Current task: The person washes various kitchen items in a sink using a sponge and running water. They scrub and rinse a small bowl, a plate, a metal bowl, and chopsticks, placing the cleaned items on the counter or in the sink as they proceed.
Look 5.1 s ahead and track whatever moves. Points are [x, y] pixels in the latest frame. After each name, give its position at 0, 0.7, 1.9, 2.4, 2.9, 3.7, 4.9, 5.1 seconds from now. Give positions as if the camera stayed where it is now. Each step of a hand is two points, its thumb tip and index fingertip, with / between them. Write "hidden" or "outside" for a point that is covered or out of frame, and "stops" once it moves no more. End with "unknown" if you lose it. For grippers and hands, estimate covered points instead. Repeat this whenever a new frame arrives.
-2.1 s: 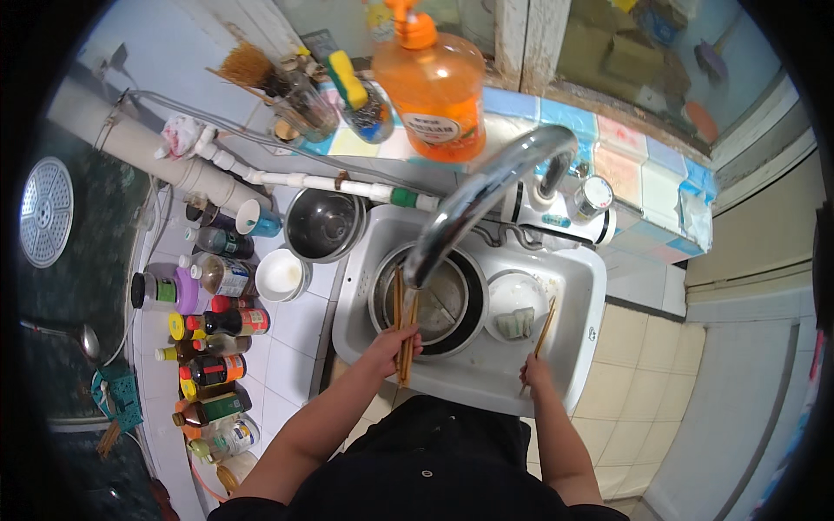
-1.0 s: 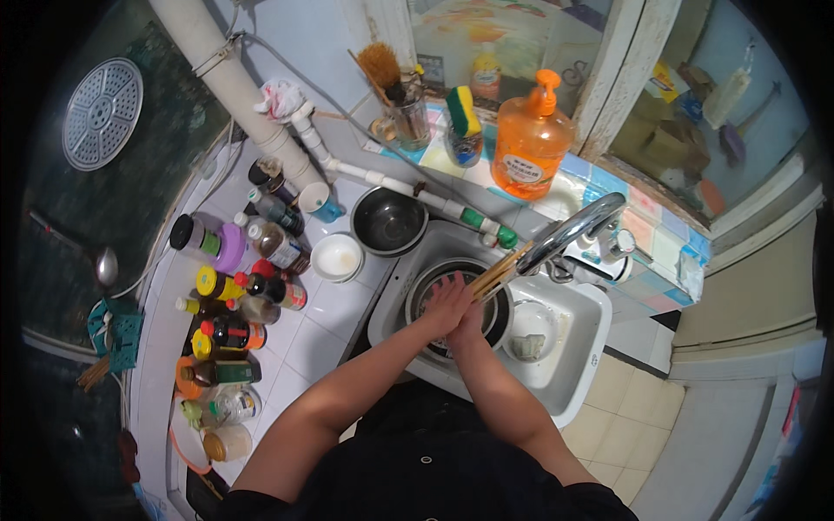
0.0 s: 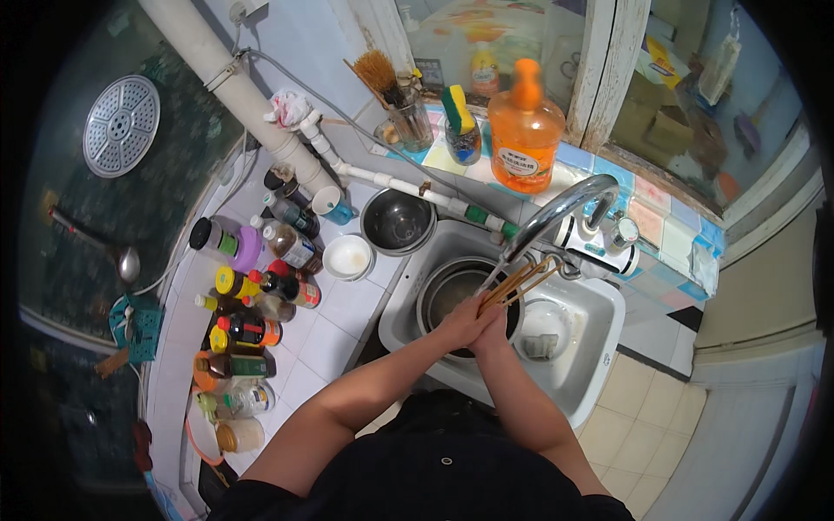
bunch of wooden chopsticks: [495, 296] [447, 310] [460, 316] [464, 271] [488, 261] [523, 291] [551, 135] [548, 129]
chrome gooseneck faucet: [564, 206] [578, 216] [566, 177] stops
left hand: [494, 307]/[487, 294] [471, 299]/[469, 307] [442, 337]/[443, 330] [458, 293]/[454, 298] [449, 286]/[444, 281] [464, 271]/[484, 287] [514, 87]/[541, 76] [512, 90]/[537, 81]
right hand: [488, 295]/[475, 295] [577, 273]/[568, 238] [508, 292]/[495, 295] [492, 246]/[477, 242] [498, 243]/[489, 244] [486, 272]/[490, 263] [564, 118]/[548, 109] [563, 110]/[546, 103]

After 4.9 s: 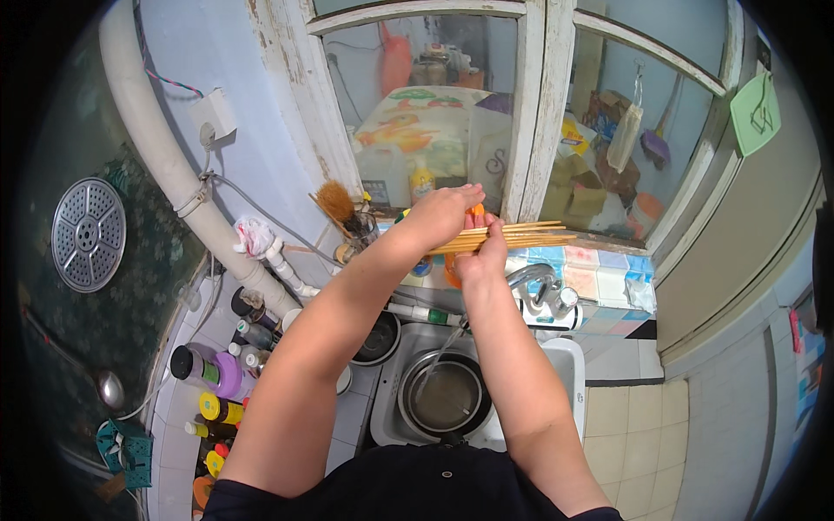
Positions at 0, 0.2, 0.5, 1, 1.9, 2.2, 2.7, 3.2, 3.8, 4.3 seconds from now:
bunch of wooden chopsticks: [493, 238] [489, 235] [471, 262] [431, 300] [550, 377] [549, 381] [525, 384] [499, 392] [503, 377] [486, 363]
left hand: [460, 208]/[480, 193] [458, 211]/[477, 198] [449, 201]/[450, 172] [416, 274]/[440, 253] [484, 358]/[493, 348] [515, 355]/[513, 341] [526, 401]/[517, 391] [512, 378]/[509, 387] [513, 354]/[522, 338] [513, 338]/[514, 328]
right hand: [501, 222]/[487, 217] [499, 215]/[485, 213] [483, 241]/[467, 240] [450, 296]/[416, 266] [579, 360]/[563, 365] [546, 368]/[530, 371] [525, 379]/[516, 377] [553, 354]/[532, 362] [550, 354]/[531, 336] [529, 356]/[501, 341]

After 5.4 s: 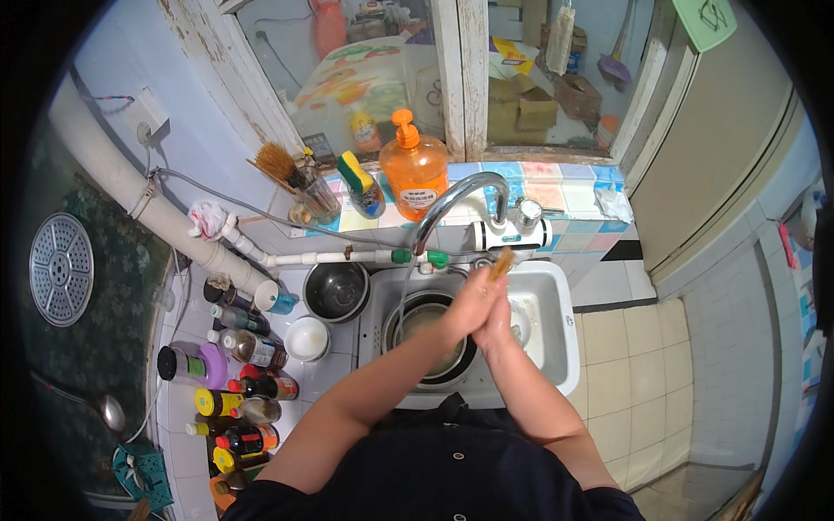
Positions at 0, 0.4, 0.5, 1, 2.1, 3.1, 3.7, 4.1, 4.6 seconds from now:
bunch of wooden chopsticks: [478, 294] [488, 306] [484, 295] [504, 305] [478, 315] [461, 330] [467, 334] [432, 348] [312, 313]
left hand: [499, 278]/[499, 272] [508, 278]/[512, 265] [503, 271]/[507, 258] [493, 325]/[484, 312] [455, 346]/[444, 354] [442, 353]/[460, 350] [453, 357]/[465, 356] [397, 378]/[404, 365] [305, 338]/[298, 331]
right hand: [504, 279]/[480, 270] [515, 275]/[500, 263] [516, 278]/[496, 261] [541, 271]/[525, 283] [544, 255]/[528, 263] [504, 273]/[490, 286] [511, 280]/[497, 291] [487, 292]/[477, 300] [487, 309]/[478, 315]

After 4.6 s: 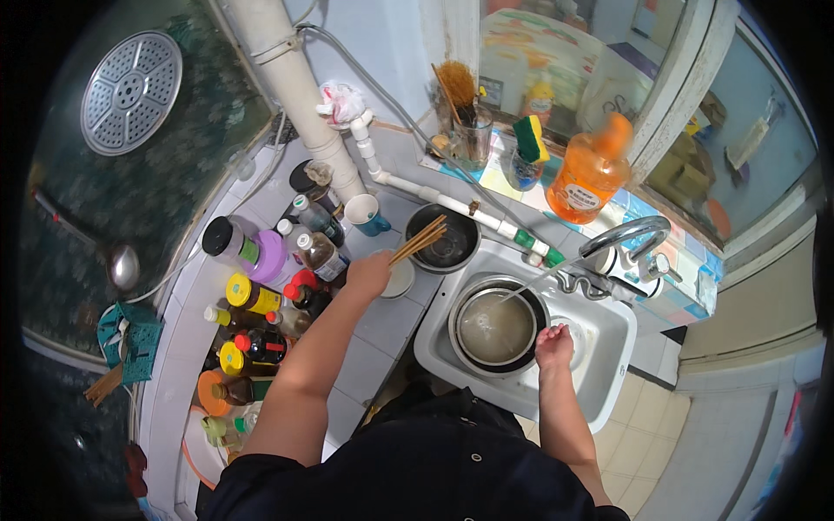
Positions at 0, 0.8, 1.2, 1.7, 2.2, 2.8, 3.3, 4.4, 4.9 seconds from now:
stainless steel bowl: [495, 327] [490, 330] [492, 327] [502, 322] [488, 338] [513, 319] [511, 329] [546, 323] [558, 323]
blue-striped dishcloth: [558, 358] [558, 358] [558, 358] [558, 358] [558, 358] [559, 363] [627, 326] [649, 308] [634, 309]
small flat metal utensil: hidden hidden hidden [485, 344] [494, 351] [504, 343] [513, 335] [547, 336] [557, 330]
left hand: [388, 271]/[383, 261] [416, 300]/[423, 285] [440, 352]/[444, 346] [475, 338]/[446, 329] [469, 351]/[454, 344] [487, 342]/[481, 305] [484, 353]/[473, 336] [513, 347]/[516, 337] [523, 343]/[525, 332]
right hand: [567, 325]/[560, 327] [509, 353]/[512, 358] [510, 357]/[508, 357] [484, 370]/[481, 369] [529, 370]/[519, 383] [553, 366]/[552, 362] [645, 311]/[655, 300] [667, 274]/[667, 281] [646, 285]/[650, 294]

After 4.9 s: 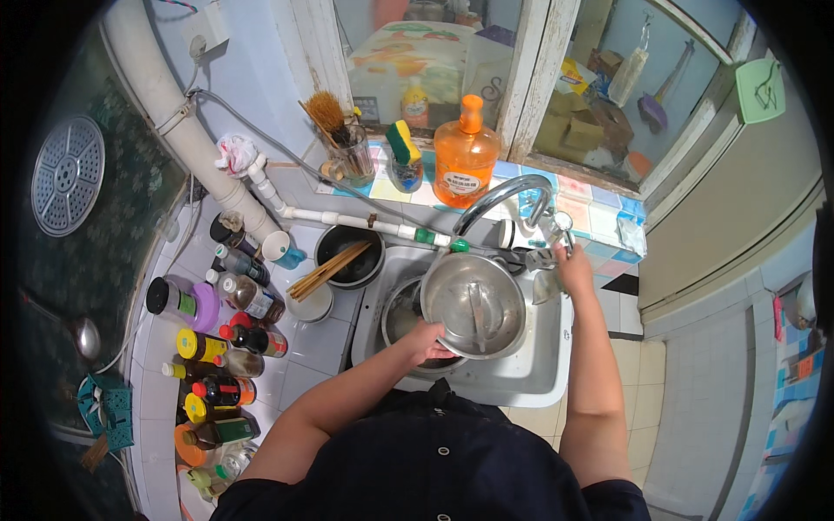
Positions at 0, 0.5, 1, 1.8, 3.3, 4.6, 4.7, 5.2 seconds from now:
stainless steel bowl: [473, 306] [476, 301] [452, 290] [463, 291] [486, 297] [493, 289] [497, 291] [494, 284]
blue-striped dishcloth: [550, 274] [470, 344] [476, 361] [463, 295] [495, 299] [485, 296] [485, 302] [482, 304]
small flat metal utensil: [478, 314] [476, 294] [478, 316] hidden hidden hidden hidden hidden
left hand: [446, 333]/[449, 323] [449, 330]/[425, 305] [420, 323]/[413, 279] [429, 321]/[403, 283] [454, 327]/[441, 300] [462, 324]/[460, 303] [464, 326]/[463, 304] [466, 316]/[473, 306]
right hand: [556, 247]/[565, 255] [462, 328]/[477, 323] [463, 351]/[473, 346] [482, 293]/[478, 287] [511, 292]/[507, 283] [494, 299]/[499, 285] [498, 297]/[500, 286] [517, 299]/[508, 288]

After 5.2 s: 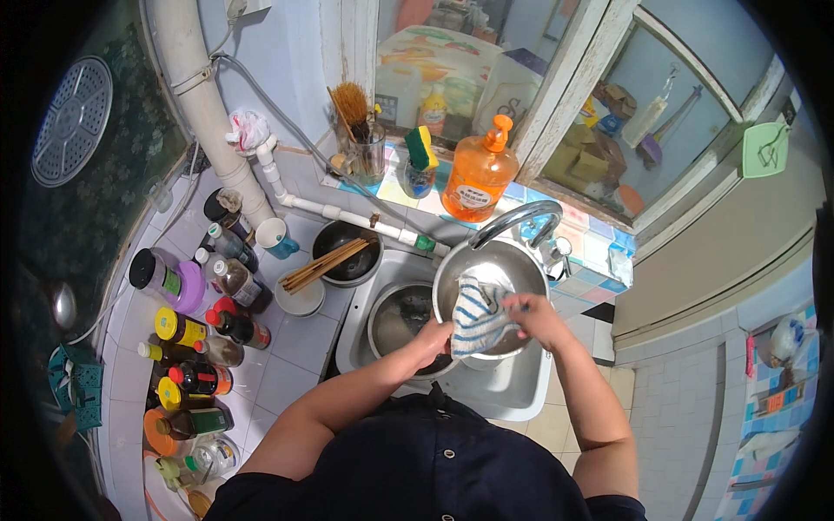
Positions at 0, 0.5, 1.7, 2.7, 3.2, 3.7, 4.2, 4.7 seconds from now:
stainless steel bowl: [490, 297] [492, 285] [475, 304] [442, 305] [460, 344] [436, 319] [457, 330] [435, 306]
blue-striped dishcloth: [478, 315] [466, 300] [458, 335] [461, 328] [457, 298] [470, 339] [457, 297] [457, 311]
left hand: [460, 326]/[466, 317] [451, 299]/[445, 294] [431, 329]/[432, 320] [404, 330]/[397, 310] [424, 359]/[416, 337] [400, 347]/[391, 333] [442, 329]/[440, 337] [422, 310]/[426, 316]
right hand: [513, 313]/[505, 302] [439, 361]/[450, 304] [460, 366]/[451, 349] [470, 358]/[463, 353] [487, 322]/[470, 304] [484, 362]/[480, 348] [468, 303]/[461, 295] [457, 336]/[445, 317]

